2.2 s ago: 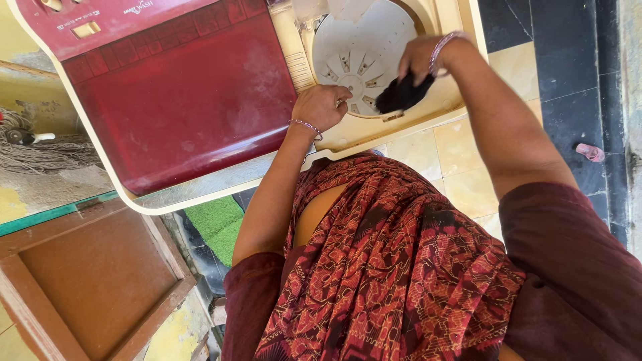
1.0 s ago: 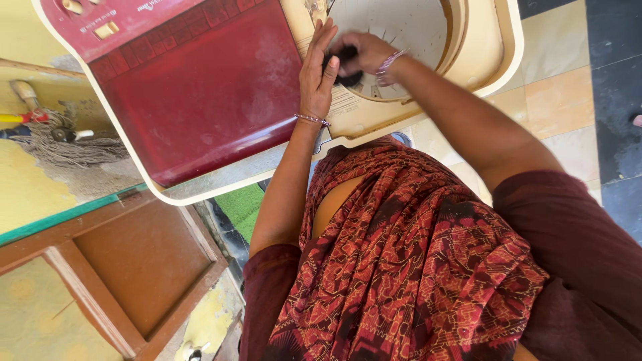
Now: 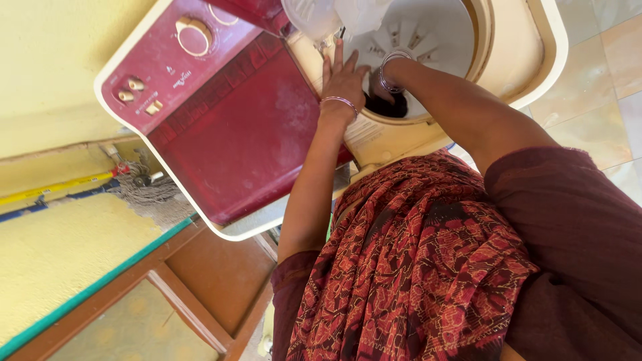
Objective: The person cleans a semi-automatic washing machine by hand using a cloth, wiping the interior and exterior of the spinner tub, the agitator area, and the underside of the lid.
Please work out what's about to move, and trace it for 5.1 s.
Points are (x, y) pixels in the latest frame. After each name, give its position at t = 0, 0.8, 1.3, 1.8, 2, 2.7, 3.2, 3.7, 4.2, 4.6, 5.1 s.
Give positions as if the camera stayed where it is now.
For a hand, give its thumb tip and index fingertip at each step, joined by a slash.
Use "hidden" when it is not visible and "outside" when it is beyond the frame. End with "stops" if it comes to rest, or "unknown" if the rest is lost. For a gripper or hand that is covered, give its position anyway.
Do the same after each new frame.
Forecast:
black cloth: (386, 103) (359, 56) (359, 51) (355, 44) (375, 31) (446, 71) (430, 73) (426, 91) (403, 102) (403, 105) (357, 52)
left hand: (353, 89)/(367, 71) (356, 88)/(367, 71) (358, 86)/(365, 71) (356, 83)/(360, 58) (357, 81)/(359, 56) (362, 72)/(359, 63) (362, 70)/(357, 66) (361, 71)/(357, 67) (363, 73)/(357, 71) (362, 89)/(347, 87) (362, 88)/(352, 95)
right hand: (384, 96)/(375, 90) (369, 59)/(362, 51) (369, 45)/(368, 28) (366, 37)/(362, 23) (396, 10)/outside (454, 70)/(446, 56) (436, 76)/(432, 60) (430, 88)/(420, 94) (388, 113)/(392, 114) (391, 111)/(384, 111) (357, 51)/(356, 35)

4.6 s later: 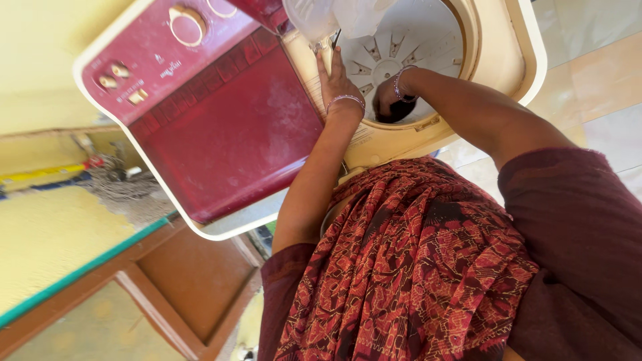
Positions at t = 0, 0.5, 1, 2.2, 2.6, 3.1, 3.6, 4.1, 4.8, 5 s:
black cloth: (395, 110) (350, 57) (361, 46) (362, 76) (366, 66) (348, 41) (349, 44) (356, 55) (353, 50) (334, 44)
left hand: (355, 94)/(340, 91) (355, 93)/(346, 100) (357, 93)/(348, 99) (357, 94)/(348, 92) (361, 95)/(350, 98) (362, 92)/(351, 95) (345, 91)/(338, 55) (346, 92)/(331, 56) (324, 82)/(319, 50) (314, 82)/(305, 45)
right hand: (383, 116)/(376, 116) (350, 56)/(350, 40) (362, 33)/(362, 22) (362, 74)/(354, 68) (365, 43)/(361, 33) (366, 57)/(351, 50) (367, 60)/(356, 57) (362, 60)/(352, 57) (351, 81)/(335, 68) (331, 77)/(314, 63)

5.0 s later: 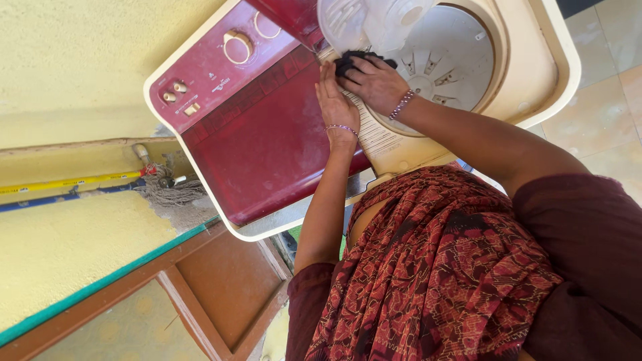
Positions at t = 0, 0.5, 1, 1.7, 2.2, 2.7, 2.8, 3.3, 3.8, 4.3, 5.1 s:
black cloth: (359, 62) (357, 60) (358, 49) (358, 64) (368, 94) (351, 82) (356, 94) (396, 123) (347, 70) (373, 116) (422, 66)
left hand: (339, 97)/(332, 63) (340, 98)/(331, 62) (344, 94)/(337, 54) (340, 93)/(327, 53) (340, 94)/(328, 52) (338, 95)/(327, 53) (338, 96)/(327, 53) (336, 98)/(323, 57) (334, 92)/(314, 54) (330, 90)/(308, 58) (453, 94)/(464, 68)
right hand: (356, 92)/(340, 79) (357, 82)/(344, 71) (364, 83)/(352, 54) (370, 89)/(350, 80) (380, 96)/(361, 94) (356, 95)/(343, 69) (363, 100)/(349, 78) (391, 109)/(369, 104) (348, 84)/(339, 71) (385, 142)/(374, 142) unknown

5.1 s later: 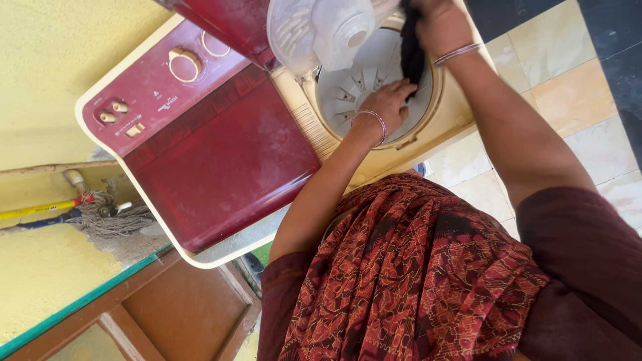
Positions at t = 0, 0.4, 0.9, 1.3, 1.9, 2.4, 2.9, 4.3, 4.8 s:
black cloth: (373, 84) (395, 60) (428, 73) (413, 104) (420, 70) (407, 113) (397, 128) (385, 152) (452, 102)
left hand: (403, 110)/(410, 86) (391, 131)/(386, 117) (387, 130)/(386, 116) (388, 131)/(388, 105) (392, 125)/(383, 117) (383, 122)/(392, 104) (358, 99)/(361, 81) (356, 105)/(357, 91) (365, 130)/(369, 114)

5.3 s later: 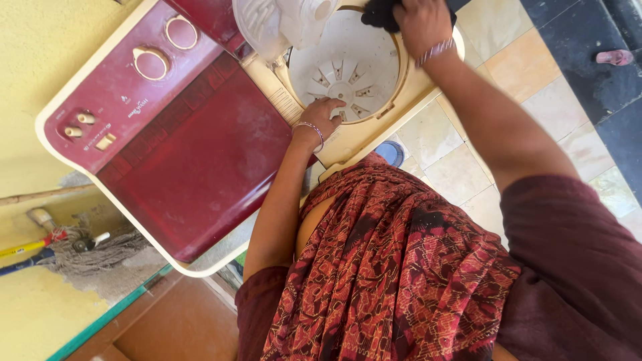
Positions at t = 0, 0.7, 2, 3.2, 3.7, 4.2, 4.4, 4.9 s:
black cloth: (389, 13) outside outside outside (285, 43) outside (297, 4) outside
translucent plastic spinner lid: (283, 18) outside outside outside outside outside outside outside
left hand: (341, 118)/(343, 105) (291, 48)/(279, 16) (244, 23)/outside (236, 24)/outside (234, 26)/outside (237, 27)/outside (238, 30)/outside (249, 16)/outside
right hand: (407, 25)/(405, 18) outside outside (279, 13)/outside (295, 74)/(286, 71) (281, 29)/(276, 2) (290, 47)/(280, 41) (316, 5)/outside

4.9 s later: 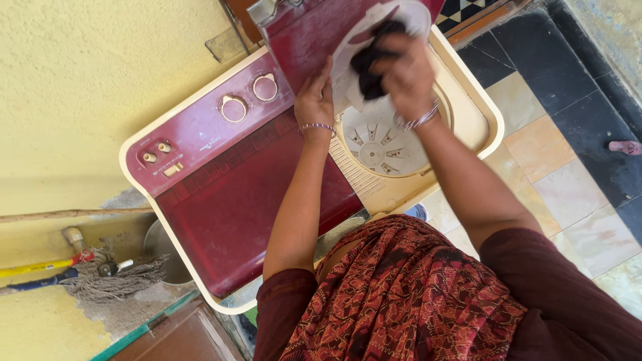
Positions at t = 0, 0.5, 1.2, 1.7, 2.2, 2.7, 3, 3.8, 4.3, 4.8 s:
black cloth: (373, 60) (398, 30) (427, 121) (561, 99) (449, 121) (433, 119) (433, 129) (435, 149) (439, 149) (434, 153)
translucent plastic spinner lid: (379, 52) (380, 70) (395, 111) (404, 124) (398, 133) stops
left hand: (330, 80)/(329, 56) (339, 92)/(340, 68) (374, 146)/(377, 131) (385, 176)/(392, 158) (403, 182)/(407, 151) (410, 189)/(400, 144) (414, 191)/(398, 150) (430, 185)/(411, 151) (431, 185)/(415, 149) (421, 178)/(413, 143)
right hand: (388, 78)/(380, 70) (417, 36)/(404, 20) (448, 120)/(430, 121) (583, 100)/(584, 77) (469, 120)/(458, 106) (427, 142)/(428, 115) (433, 148)/(430, 129) (448, 157)/(438, 145) (451, 159)/(440, 147) (446, 162)/(436, 151)

